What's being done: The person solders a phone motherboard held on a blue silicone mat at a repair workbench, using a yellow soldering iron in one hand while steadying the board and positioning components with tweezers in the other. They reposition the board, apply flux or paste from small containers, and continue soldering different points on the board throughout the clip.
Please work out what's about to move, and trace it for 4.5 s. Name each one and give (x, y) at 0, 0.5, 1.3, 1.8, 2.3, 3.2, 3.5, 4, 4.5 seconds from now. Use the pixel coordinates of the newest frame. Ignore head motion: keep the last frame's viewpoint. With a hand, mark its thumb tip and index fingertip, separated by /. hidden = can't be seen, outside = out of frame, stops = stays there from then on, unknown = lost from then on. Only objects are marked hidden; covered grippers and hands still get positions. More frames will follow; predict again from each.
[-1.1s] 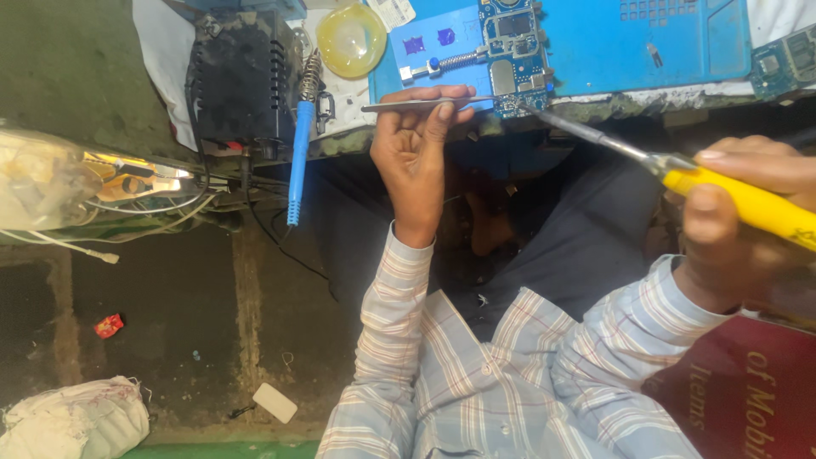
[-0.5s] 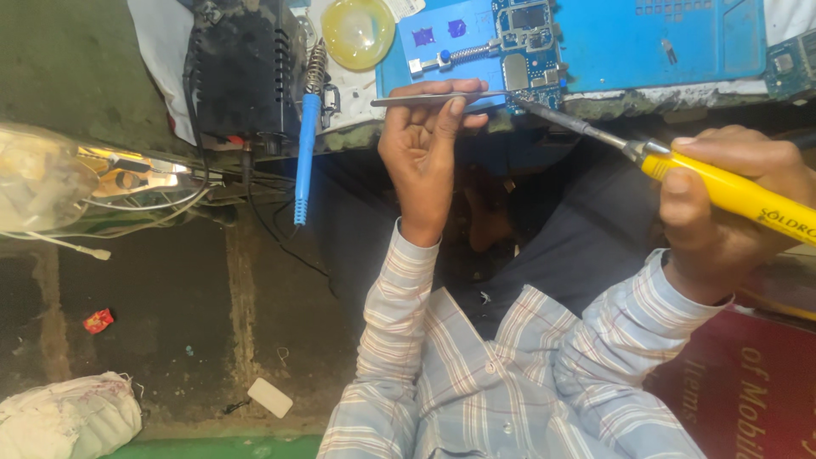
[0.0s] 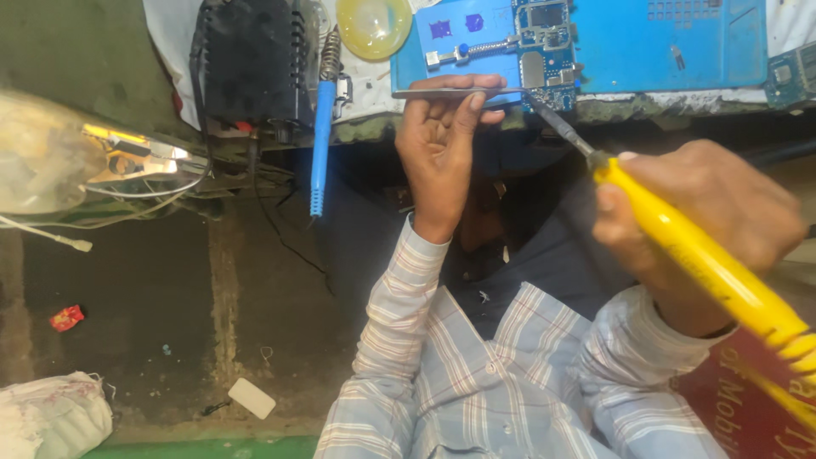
yellow soldering iron: (657, 219) (608, 240) (646, 193) (710, 154) (697, 156) (695, 174) (720, 183) (710, 174) (679, 178)
metal tweezers: (456, 92) (457, 99) (480, 123) (467, 113) (468, 112) (436, 93) stops
left hand: (476, 97)/(469, 77) (474, 102)/(474, 91) (491, 118)/(486, 104) (484, 111)/(481, 99) (485, 110)/(481, 97) (455, 97)/(450, 87) (457, 97)/(450, 83) unknown
right hand: (602, 195)/(631, 159) (578, 205)/(601, 192) (617, 191)/(630, 160) (715, 161)/(724, 148) (693, 162)/(711, 145) (693, 182)/(717, 160) (724, 199)/(746, 169) (704, 179)/(730, 158) (647, 175)/(666, 146)

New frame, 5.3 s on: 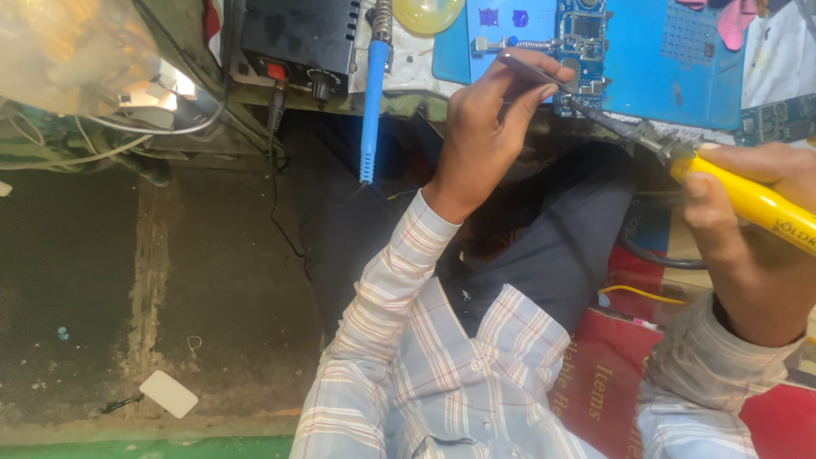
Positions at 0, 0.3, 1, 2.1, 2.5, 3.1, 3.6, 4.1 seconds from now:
yellow soldering iron: (711, 182) (711, 184) (712, 186) (718, 183) (721, 182) (718, 180) (712, 193) (783, 195)
metal tweezers: (535, 74) (534, 76) (535, 79) (530, 84) (528, 87) (529, 88) (505, 78) (554, 57)
left hand: (545, 86)/(553, 69) (543, 88)/(553, 71) (543, 89)/(554, 77) (539, 93)/(544, 80) (541, 95)/(548, 82) (544, 94)/(551, 82) (526, 90)/(524, 78) (586, 67)/(583, 55)
right hand: (696, 192)/(717, 175) (697, 196)/(719, 178) (700, 195)/(721, 177) (707, 195)/(727, 178) (712, 194)/(729, 176) (715, 195)/(729, 179) (702, 205)/(726, 189) (791, 220)/(776, 211)

